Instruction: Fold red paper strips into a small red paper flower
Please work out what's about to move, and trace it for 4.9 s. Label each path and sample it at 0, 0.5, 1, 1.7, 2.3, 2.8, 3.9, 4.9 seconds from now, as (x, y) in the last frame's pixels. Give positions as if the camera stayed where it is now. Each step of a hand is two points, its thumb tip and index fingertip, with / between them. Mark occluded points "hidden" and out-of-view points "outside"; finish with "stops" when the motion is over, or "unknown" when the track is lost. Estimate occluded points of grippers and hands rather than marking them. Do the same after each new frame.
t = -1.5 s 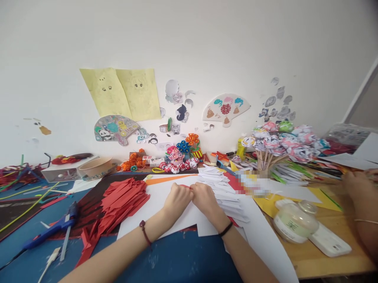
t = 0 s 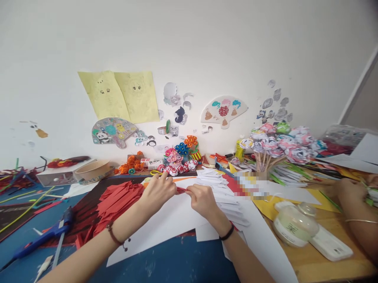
red and white paper flower: (181, 190) (181, 187) (185, 188) (183, 187) (180, 183) (180, 182) (179, 188) (179, 192)
left hand: (176, 190)/(170, 190) (177, 189)/(170, 187) (178, 192)/(176, 186) (179, 193)/(181, 192) (177, 187)/(178, 188) (178, 187)/(179, 186) (184, 194)/(184, 195) (179, 193)/(184, 197)
right hand: (189, 190)/(188, 194) (188, 188)/(184, 192) (187, 188)/(184, 193) (186, 186)/(184, 193) (181, 189)/(180, 189) (184, 183)/(184, 193) (184, 191)/(180, 189) (183, 193)/(178, 184)

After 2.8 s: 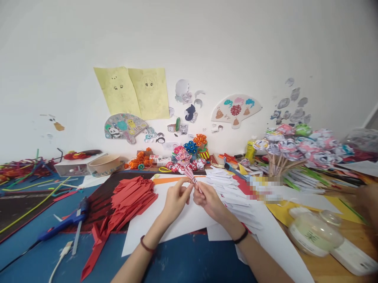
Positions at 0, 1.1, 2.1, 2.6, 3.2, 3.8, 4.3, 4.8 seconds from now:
red and white paper flower: (193, 180) (192, 187) (191, 190) (203, 177) (196, 189) (193, 193) stops
left hand: (191, 186)/(192, 184) (198, 193)/(197, 194) (193, 192)/(196, 196) (199, 203)/(205, 199) (188, 191)/(190, 188) (190, 196)/(190, 193) (190, 196)/(191, 194) (191, 195)/(191, 196)
right hand: (198, 182)/(197, 191) (196, 190)/(191, 187) (197, 192)/(190, 182) (207, 182)/(204, 174) (198, 191)/(194, 179) (191, 195)/(193, 198) (195, 197)/(194, 198) (198, 197)/(197, 200)

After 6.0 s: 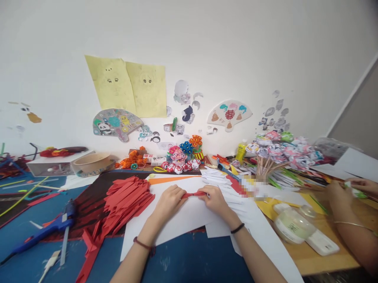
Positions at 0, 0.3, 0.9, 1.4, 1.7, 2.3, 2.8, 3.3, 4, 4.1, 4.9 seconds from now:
left hand: (187, 198)/(185, 199) (188, 197)/(186, 199) (189, 197)/(191, 194) (189, 196)/(191, 195) (189, 197)/(190, 195) (188, 197)/(190, 197) (189, 196)/(190, 195) (190, 196)/(192, 196) (189, 201)/(191, 205) (189, 200)/(191, 203) (188, 199)/(189, 201)
right hand: (200, 195)/(197, 194) (201, 194)/(196, 192) (199, 191)/(196, 177) (190, 202)/(193, 177) (191, 201)/(193, 178) (195, 200)/(193, 179) (193, 195)/(195, 177) (195, 194)/(193, 185) (194, 195)/(191, 189) (194, 194)/(191, 190) (194, 194)/(193, 197)

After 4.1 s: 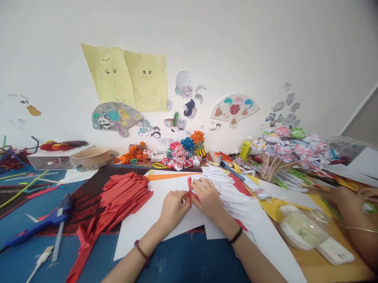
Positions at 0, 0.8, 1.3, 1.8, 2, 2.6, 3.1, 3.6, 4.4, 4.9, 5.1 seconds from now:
red and white paper flower: (190, 192) (191, 191) (192, 195) (190, 194) (190, 194) (193, 199) (193, 198) (192, 199) (182, 187) (186, 194) (188, 196)
left hand: (187, 199)/(189, 202) (186, 197)/(188, 199) (188, 199)/(187, 203) (187, 197)/(186, 201) (186, 197)/(185, 203) (190, 202)/(191, 198) (190, 201)/(188, 188) (189, 201)/(189, 197) (179, 189)/(178, 192) (184, 194)/(182, 196) (187, 197)/(184, 199)
right hand: (193, 192)/(191, 188) (193, 192)/(192, 195) (196, 192)/(194, 197) (194, 194)/(192, 197) (193, 195)/(192, 198) (197, 195)/(194, 201) (196, 194)/(193, 198) (195, 194)/(192, 198) (204, 187)/(198, 186) (194, 195)/(190, 186) (191, 197)/(190, 191)

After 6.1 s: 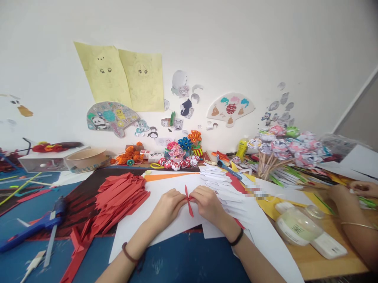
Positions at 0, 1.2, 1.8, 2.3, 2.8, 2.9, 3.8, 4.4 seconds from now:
red and white paper flower: (188, 200) (186, 195) (187, 191) (190, 195) (188, 191) (187, 193) (187, 199) (187, 201)
left hand: (186, 199)/(186, 204) (184, 192)/(184, 201) (185, 190)/(186, 199) (188, 195)/(190, 202) (184, 195)/(184, 196) (185, 195)/(184, 194) (186, 202)/(186, 200) (185, 202)/(185, 202)
right hand: (193, 196)/(191, 201) (192, 190)/(193, 192) (192, 190)/(191, 188) (193, 188)/(193, 185) (192, 191)/(191, 189) (192, 191)/(192, 190) (191, 200)/(190, 198) (188, 203)/(188, 200)

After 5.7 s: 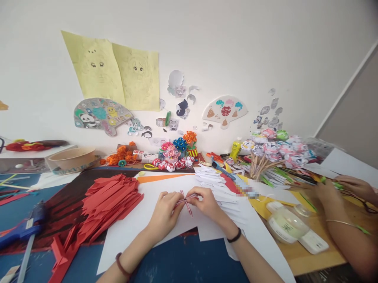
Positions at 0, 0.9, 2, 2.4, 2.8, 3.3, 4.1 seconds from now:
left hand: (183, 202)/(184, 205) (183, 202)/(185, 208) (182, 199)/(183, 198) (181, 199)/(183, 198) (183, 199)/(183, 203) (181, 194)/(182, 198) (185, 202)/(183, 195)
right hand: (185, 199)/(186, 199) (185, 198)/(185, 201) (185, 200)/(186, 194) (186, 197)/(184, 196) (186, 198)/(186, 200) (188, 192)/(185, 195) (191, 188)/(188, 195)

